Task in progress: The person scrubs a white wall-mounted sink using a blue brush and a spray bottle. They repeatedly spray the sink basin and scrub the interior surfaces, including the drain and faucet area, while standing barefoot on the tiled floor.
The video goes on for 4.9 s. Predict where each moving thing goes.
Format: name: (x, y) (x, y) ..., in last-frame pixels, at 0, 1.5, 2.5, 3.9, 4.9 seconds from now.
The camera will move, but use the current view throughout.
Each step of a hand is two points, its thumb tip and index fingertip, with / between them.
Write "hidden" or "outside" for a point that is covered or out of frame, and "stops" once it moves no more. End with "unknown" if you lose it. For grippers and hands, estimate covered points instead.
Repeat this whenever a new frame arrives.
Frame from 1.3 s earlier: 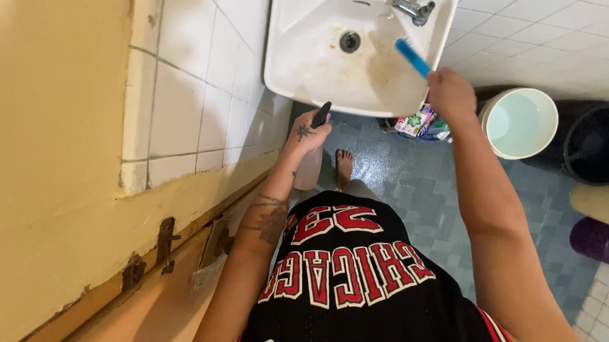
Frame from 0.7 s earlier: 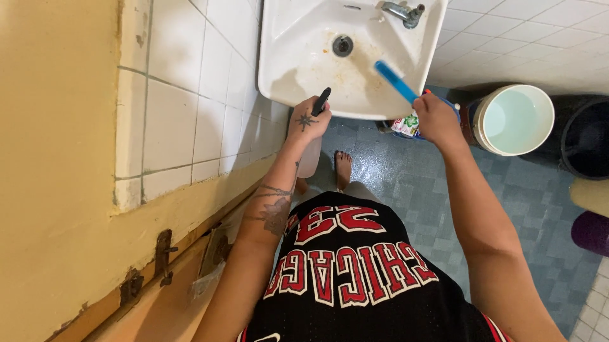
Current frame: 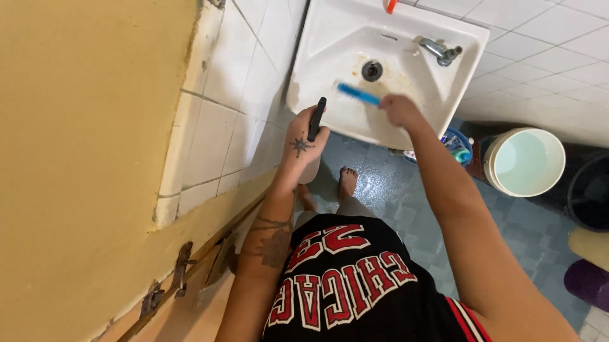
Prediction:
blue scrub brush: (362, 95) (410, 80) (448, 106) (458, 94) (466, 74)
spray bottle with black nozzle: (315, 126) (351, 146) (367, 128) (393, 137) (389, 135)
left hand: (319, 124)/(321, 105) (357, 147)/(363, 127) (371, 131)/(383, 114) (401, 142)/(407, 122) (396, 142)/(401, 127)
right hand: (386, 107)/(380, 106) (425, 95)/(434, 84) (460, 127)/(468, 133) (456, 121)/(461, 117) (470, 98)/(472, 97)

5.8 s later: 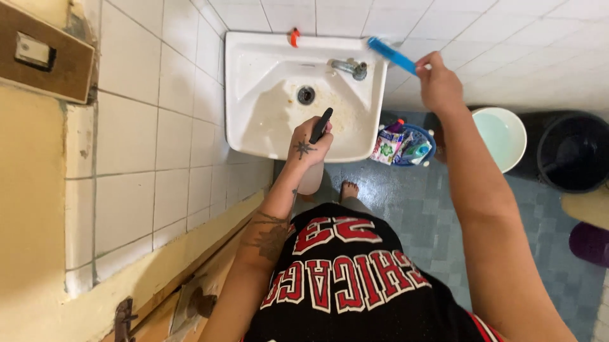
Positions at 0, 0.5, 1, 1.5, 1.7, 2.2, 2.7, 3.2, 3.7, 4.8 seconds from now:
blue scrub brush: (396, 58) (339, 51) (333, 46) (328, 51) (361, 51) (384, 82) (382, 119) (380, 156) (361, 169) (375, 175)
spray bottle with black nozzle: (319, 132) (294, 132) (286, 138) (299, 138) (306, 138) (321, 144) (327, 173) (326, 198) (306, 204) (276, 214)
left hand: (325, 134)/(330, 133) (302, 135)/(304, 116) (294, 140)/(296, 120) (306, 141)/(309, 121) (312, 140)/(317, 121) (329, 148)/(334, 128) (332, 176)/(336, 158) (327, 197)/(321, 182) (309, 207)/(312, 197) (280, 213)/(282, 197)
right hand: (422, 66)/(421, 69) (368, 52)/(371, 55) (358, 48)/(366, 48) (357, 58)/(360, 59) (399, 61)/(390, 50) (395, 106)/(398, 112) (395, 142)/(394, 147) (396, 179)/(394, 182) (374, 193)/(372, 194) (395, 187)/(401, 184)

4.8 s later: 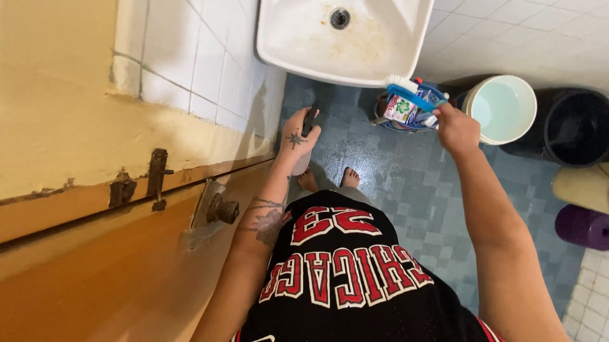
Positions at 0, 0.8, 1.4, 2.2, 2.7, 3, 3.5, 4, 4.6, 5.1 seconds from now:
blue scrub brush: (414, 98) (317, 86) (295, 79) (400, 68) (405, 60) (396, 43) (369, 20) (362, 4) (351, 30) (331, 3)
spray bottle with black nozzle: (308, 127) (292, 138) (284, 144) (309, 125) (336, 92) (336, 80) (319, 63) (322, 65) (317, 61) (312, 64)
left hand: (314, 125)/(316, 109) (299, 140)/(297, 125) (293, 144)/(289, 127) (318, 127)/(319, 117) (348, 93)/(344, 96) (346, 84)/(344, 87) (327, 66)/(329, 66) (332, 68)/(331, 68) (327, 63)/(328, 61) (319, 63)/(321, 60)
right hand: (435, 109)/(440, 108) (338, 90)/(345, 93) (314, 86)/(324, 93) (417, 71)/(423, 79) (421, 75)/(426, 69) (415, 63)/(412, 55) (386, 48)/(381, 35) (374, 26)/(377, 21) (365, 41)/(368, 39) (344, 23)/(346, 22)

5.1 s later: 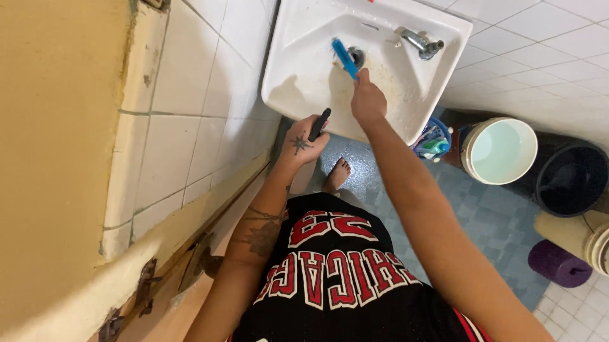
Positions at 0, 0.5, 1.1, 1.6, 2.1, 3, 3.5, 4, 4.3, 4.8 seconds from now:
blue scrub brush: (346, 60) (324, 77) (333, 67) (329, 108) (406, 127) (420, 125) (430, 101) (436, 93) (417, 65) (417, 65)
spray bottle with black nozzle: (317, 129) (305, 129) (298, 131) (306, 136) (335, 146) (351, 148) (344, 158) (331, 155) (327, 156) (326, 159)
left hand: (323, 131)/(326, 125) (310, 130)/(314, 122) (304, 132)/(309, 122) (312, 139)/(316, 131) (342, 154)/(345, 147) (358, 154)/(364, 142) (358, 155)/(362, 130) (343, 153)/(345, 134) (336, 153)/(342, 134) (337, 155)/(341, 137)
right hand: (356, 83)/(358, 81) (344, 95)/(337, 95) (348, 88)/(347, 82) (342, 128)/(346, 120) (422, 149)/(422, 146) (428, 150)/(434, 156) (442, 123)/(446, 129) (446, 116)/(452, 126) (428, 87)/(432, 94) (428, 87)/(430, 95)

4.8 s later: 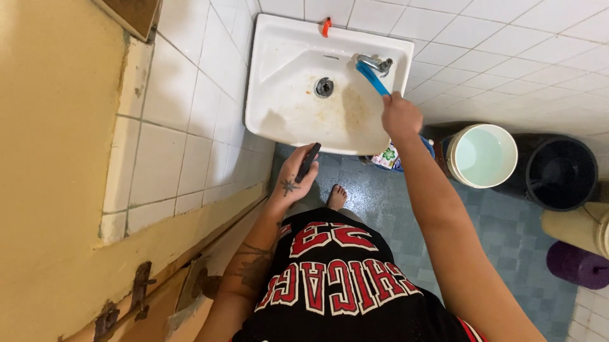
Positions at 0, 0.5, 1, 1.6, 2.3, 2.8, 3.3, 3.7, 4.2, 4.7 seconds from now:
blue scrub brush: (374, 80) (393, 115) (350, 69) (332, 72) (343, 66) (287, 55) (289, 55) (273, 76) (289, 69) (308, 29)
spray bottle with black nozzle: (305, 165) (305, 164) (293, 171) (293, 146) (284, 154) (275, 153) (271, 156) (268, 155) (264, 156) (269, 154)
left hand: (314, 161)/(316, 144) (314, 160)/(314, 145) (301, 167)/(302, 151) (297, 142)/(299, 125) (289, 149)/(289, 132) (279, 150)/(278, 132) (274, 151)/(273, 135) (271, 149)/(269, 133) (267, 151)/(265, 134) (273, 149)/(271, 133)
right hand: (387, 96)/(392, 103) (406, 133)/(413, 141) (365, 82)/(376, 86) (344, 84)/(356, 85) (359, 75)/(372, 83) (301, 62)/(310, 73) (306, 69)/(306, 85) (286, 96)/(284, 112) (304, 88)/(313, 100) (327, 38)/(338, 47)

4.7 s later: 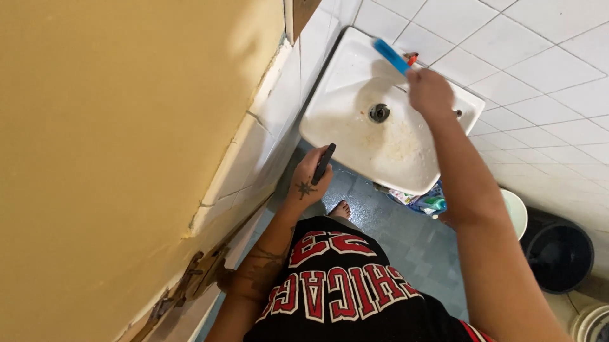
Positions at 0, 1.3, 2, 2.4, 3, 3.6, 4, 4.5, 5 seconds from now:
blue scrub brush: (393, 57) (373, 55) (436, 78) (443, 82) (465, 159) (451, 178) (436, 203) (427, 212) (431, 209)
spray bottle with black nozzle: (322, 167) (323, 170) (343, 171) (349, 172) (381, 181) (394, 191) (388, 203) (383, 212) (360, 214)
left hand: (327, 164)/(330, 147) (329, 170)/(331, 151) (350, 172)/(353, 154) (357, 172)/(360, 156) (386, 183)/(395, 170) (398, 196)/(404, 188) (393, 207)/(397, 204) (387, 214)/(396, 201) (364, 217)/(373, 201)
right hand: (410, 72)/(415, 83) (387, 70)/(391, 80) (460, 88)/(457, 101) (464, 88)/(469, 99) (471, 180)/(466, 196) (454, 199)/(446, 209) (441, 224)/(435, 235) (433, 233)/(431, 243) (440, 228)/(437, 238)

